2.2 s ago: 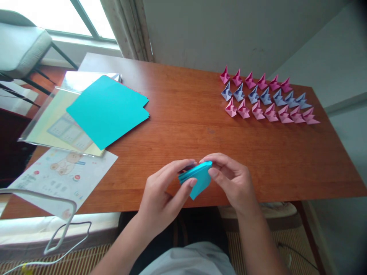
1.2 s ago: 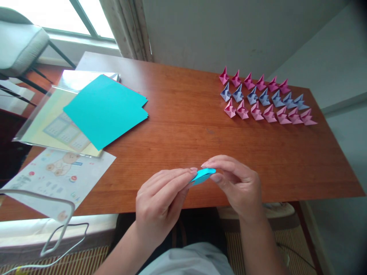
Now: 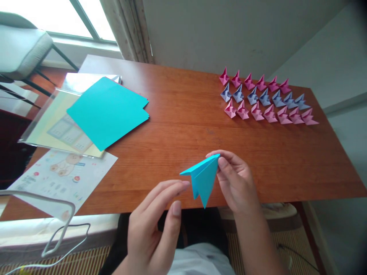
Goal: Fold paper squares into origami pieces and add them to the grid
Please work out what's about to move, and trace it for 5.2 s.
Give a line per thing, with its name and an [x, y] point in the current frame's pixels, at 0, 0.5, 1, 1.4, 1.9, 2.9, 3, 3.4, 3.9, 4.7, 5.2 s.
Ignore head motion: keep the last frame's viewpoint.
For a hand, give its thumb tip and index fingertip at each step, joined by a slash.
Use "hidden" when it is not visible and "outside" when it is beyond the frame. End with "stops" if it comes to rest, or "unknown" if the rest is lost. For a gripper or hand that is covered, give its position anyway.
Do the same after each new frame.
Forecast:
folded turquoise origami paper: [204, 177] [191, 188] [195, 195] [198, 190] [201, 179] [190, 164] [190, 165] [193, 163] [192, 162] [191, 161] [194, 159]
left hand: [177, 207]/[190, 192] [195, 215]/[204, 184] [202, 237]/[210, 188] [204, 221]/[208, 188] [180, 195]/[191, 186] [187, 163]/[191, 154] [189, 161]/[190, 165] [189, 159]/[189, 167] [191, 156]/[193, 145] [192, 155]/[196, 149] [191, 156]/[199, 148]
right hand: [218, 158]/[213, 155] [208, 171]/[203, 166] [209, 172]/[203, 171] [207, 170]/[203, 166] [215, 162]/[212, 157] [197, 169]/[193, 151] [199, 166]/[193, 153] [203, 158]/[195, 153] [201, 158]/[194, 152] [180, 212]/[184, 219] [179, 196]/[177, 205]

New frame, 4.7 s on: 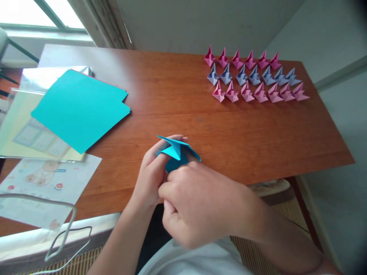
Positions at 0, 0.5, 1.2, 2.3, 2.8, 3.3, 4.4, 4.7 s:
folded turquoise origami paper: [179, 153] [182, 150] [179, 153] [185, 166] [187, 162] [185, 158] [189, 164] [190, 167]
left hand: [178, 147]/[184, 139] [177, 147]/[187, 138] [177, 146]/[180, 137] [169, 150]/[184, 146] [188, 161]/[185, 153] [182, 153]/[183, 150] [192, 167]/[189, 168] [191, 169]/[189, 171]
right hand: [170, 206]/[176, 212] [168, 191]/[167, 199] [198, 167]/[199, 151] [200, 161]/[183, 155] [205, 162]/[195, 145] [202, 155]/[197, 143] [195, 165]/[192, 156] [200, 166]/[196, 157]

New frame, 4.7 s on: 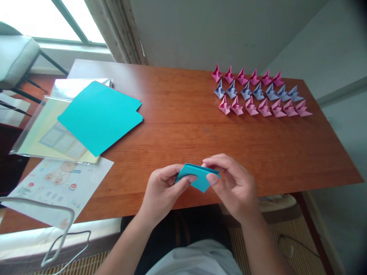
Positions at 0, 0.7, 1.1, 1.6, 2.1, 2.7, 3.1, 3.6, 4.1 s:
folded turquoise origami paper: [198, 176] [202, 188] [205, 186] [204, 187] [202, 188] [197, 182] [198, 183] [196, 180] [196, 180]
left hand: [198, 178]/[196, 179] [201, 187]/[199, 194] [199, 191]/[203, 187] [199, 191]/[203, 188] [200, 183]/[196, 195] [190, 169]/[187, 186] [193, 173]/[191, 187] [195, 172]/[193, 184] [193, 171]/[193, 180]
right hand: [207, 176]/[204, 166] [206, 176]/[202, 181] [209, 190]/[205, 186] [209, 189]/[206, 188] [212, 171]/[206, 175] [208, 164]/[205, 168] [202, 166]/[201, 170] [202, 165]/[199, 171] [201, 165]/[200, 173]

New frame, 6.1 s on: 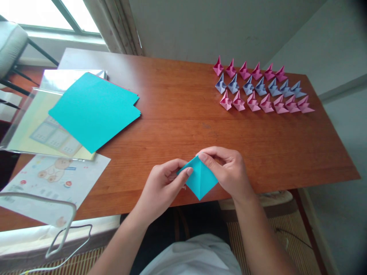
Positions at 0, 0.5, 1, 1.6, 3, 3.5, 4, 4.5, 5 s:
folded turquoise origami paper: [199, 177] [194, 162] [194, 155] [194, 154] [191, 169] [196, 172] [197, 174] [192, 169] [187, 156]
left hand: [196, 169]/[193, 176] [196, 168]/[195, 171] [197, 169]/[194, 175] [198, 168]/[197, 173] [194, 165]/[189, 171] [188, 167]/[188, 167] [188, 164]/[187, 170] [181, 159]/[180, 168] [178, 159]/[184, 151]
right hand: [199, 156]/[197, 162] [203, 151]/[200, 158] [208, 150]/[205, 163] [208, 151]/[207, 160] [198, 156]/[196, 163] [198, 159]/[196, 167] [198, 159]/[198, 169] [199, 156]/[196, 164] [194, 149]/[193, 153]

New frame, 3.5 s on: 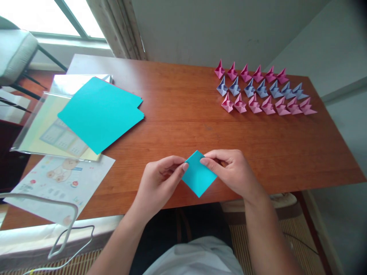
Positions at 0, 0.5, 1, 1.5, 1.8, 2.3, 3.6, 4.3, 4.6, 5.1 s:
folded turquoise origami paper: [198, 173] [200, 175] [194, 170] [190, 157] [191, 159] stops
left hand: [191, 168]/[191, 168] [190, 165]/[189, 171] [184, 160]/[183, 169] [181, 160]/[187, 152] [181, 164]/[192, 157] [183, 164]/[192, 156] [190, 160]/[191, 158] stops
right hand: [200, 161]/[198, 168] [201, 160]/[200, 170] [201, 157]/[199, 165] [197, 151]/[196, 154] [200, 154]/[193, 150] [196, 174]/[194, 159] [205, 158]/[201, 159] [207, 157]/[205, 160] [206, 157]/[203, 160] [205, 158]/[201, 162]

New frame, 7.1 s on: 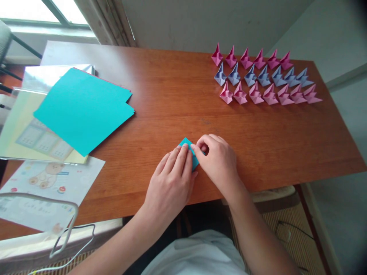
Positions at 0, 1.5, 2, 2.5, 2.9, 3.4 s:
left hand: [194, 171]/[192, 152] [200, 175]/[192, 150] [200, 175]/[192, 149] [200, 175]/[191, 149] [207, 186]/[198, 158] [208, 183]/[197, 154]
right hand: [195, 145]/[199, 152] [191, 141]/[186, 140] [191, 138]/[186, 140] [189, 137]/[186, 140] stops

